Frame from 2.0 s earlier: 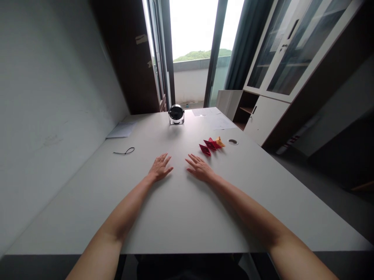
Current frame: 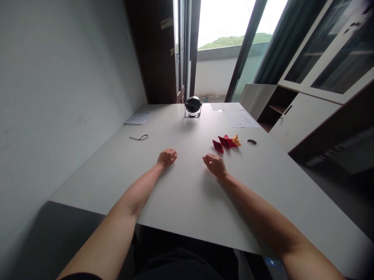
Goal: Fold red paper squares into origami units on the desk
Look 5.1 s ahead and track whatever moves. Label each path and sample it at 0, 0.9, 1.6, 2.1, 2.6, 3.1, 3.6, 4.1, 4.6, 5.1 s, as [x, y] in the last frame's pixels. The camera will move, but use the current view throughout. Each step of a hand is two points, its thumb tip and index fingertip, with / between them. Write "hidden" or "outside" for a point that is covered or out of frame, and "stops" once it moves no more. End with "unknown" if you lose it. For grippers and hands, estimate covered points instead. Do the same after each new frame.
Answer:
red origami paper boat: [218, 146] [218, 146] [217, 147] [186, 155] [185, 160] [183, 160] [183, 153] [187, 157] [184, 166] [187, 159]
left hand: [177, 155]/[177, 156] [135, 180]/[131, 187] [173, 162]/[170, 166] [179, 156]/[180, 155] [180, 159]/[180, 157] [177, 156]/[176, 158] [167, 150]/[167, 153] [182, 161]/[181, 158] [187, 168]/[185, 157] [185, 163]/[186, 158]
right hand: [203, 159]/[203, 163] [197, 159]/[201, 165] [221, 151]/[221, 149] [192, 156]/[190, 157] [190, 161]/[189, 162] [192, 160]/[190, 162] [201, 155]/[198, 156] [201, 152]/[200, 153] [192, 158]/[189, 159] [194, 157]/[192, 157]

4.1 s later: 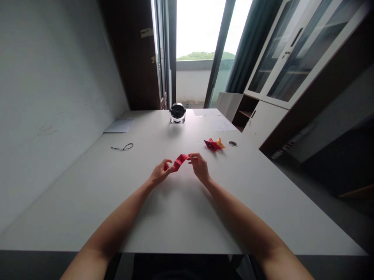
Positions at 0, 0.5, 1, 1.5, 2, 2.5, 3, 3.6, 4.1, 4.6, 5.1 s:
red origami paper boat: [178, 163] [176, 173] [178, 166] [177, 167] [180, 168] [178, 165] [180, 158] [179, 162] [181, 169] [176, 173] [175, 170]
left hand: [174, 168]/[172, 165] [180, 175]/[176, 164] [177, 170]/[177, 164] [175, 167]/[175, 166] [177, 172]/[176, 165] [174, 165]/[172, 164] [173, 163]/[171, 163] [169, 160]/[169, 161] [171, 164]/[171, 165] [174, 168]/[174, 165] [170, 165]/[171, 158]
right hand: [192, 157]/[191, 158] [184, 164]/[181, 165] [186, 163]/[184, 163] [189, 161]/[187, 161] [192, 158]/[190, 160] [185, 161]/[188, 153] [186, 162]/[183, 159] [188, 159]/[187, 155] [192, 156]/[191, 155] [186, 162]/[184, 160] unknown

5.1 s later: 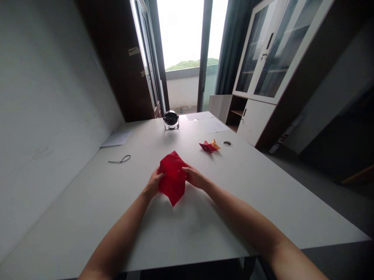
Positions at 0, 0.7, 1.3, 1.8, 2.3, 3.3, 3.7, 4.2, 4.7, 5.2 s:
red origami paper boat: [173, 177] [173, 174] [171, 172] [168, 165] [143, 159] [139, 158] stops
red origami paper boat: [205, 148] [205, 148] [205, 148] [205, 148] [206, 146] [175, 164] [174, 165] [172, 159] [177, 162] [177, 164]
left hand: [168, 173]/[168, 166] [160, 169]/[158, 165] [153, 165]/[152, 167] [158, 166]/[157, 166] [135, 160]/[135, 158] [172, 164]/[172, 163] [169, 164]/[168, 166] [158, 159]/[158, 161] [174, 166]/[173, 167] [176, 167]/[177, 168]

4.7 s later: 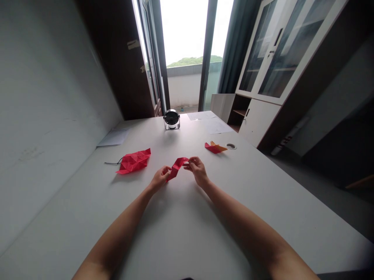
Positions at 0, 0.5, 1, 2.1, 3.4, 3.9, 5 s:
red origami paper boat: [176, 167] [176, 170] [174, 172] [175, 175] [176, 178] [173, 176] [172, 168]
left hand: [173, 172]/[172, 172] [174, 173]/[176, 174] [175, 172]/[173, 173] [175, 176]/[175, 177] [169, 172]/[167, 180] [168, 169]/[167, 174] [162, 163]/[165, 164]
right hand: [190, 161]/[191, 161] [189, 163]/[190, 161] [179, 170]/[181, 174] [180, 172]/[179, 173] [183, 169]/[184, 173] [182, 170]/[181, 171] [185, 165]/[185, 169]

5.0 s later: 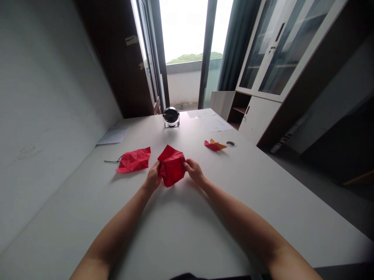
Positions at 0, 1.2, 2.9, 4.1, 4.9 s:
red origami paper boat: [171, 166] [176, 174] [172, 160] [177, 163] [172, 161]
left hand: [161, 161]/[164, 162] [166, 165]/[164, 164] [166, 164]/[168, 162] [169, 168]/[170, 163] [159, 162]/[162, 159]
right hand: [184, 163]/[185, 166] [181, 171]/[178, 167] [188, 160]/[188, 159] [183, 165]/[187, 165] [187, 160]/[187, 160]

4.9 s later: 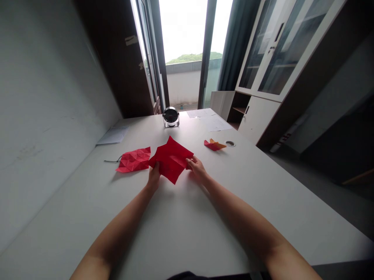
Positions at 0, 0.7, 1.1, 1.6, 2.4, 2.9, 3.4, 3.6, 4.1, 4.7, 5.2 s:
red origami paper boat: [172, 160] [147, 151] [137, 158] stops
red origami paper boat: [209, 145] [209, 145] [209, 145] [209, 146] [173, 162] [175, 167] [175, 169] [174, 170] [174, 170] [175, 171] [177, 172]
left hand: [159, 161]/[161, 159] [134, 158]/[139, 156] [126, 163]/[135, 163] [162, 164]/[161, 167] [167, 166]/[168, 166] [170, 169]/[171, 170] [171, 170]/[172, 173] [171, 171]/[172, 173] [171, 170]/[171, 172] [172, 173]/[173, 169] [172, 176]/[176, 172]
right hand: [187, 159]/[186, 160] [189, 158]/[187, 163] [188, 158]/[187, 163] [218, 149]/[221, 147] [186, 165]/[185, 167] [184, 166]/[182, 169] [182, 168]/[180, 171] [182, 170]/[180, 171] [182, 170]/[181, 172] [180, 168]/[181, 171] [182, 166]/[182, 171]

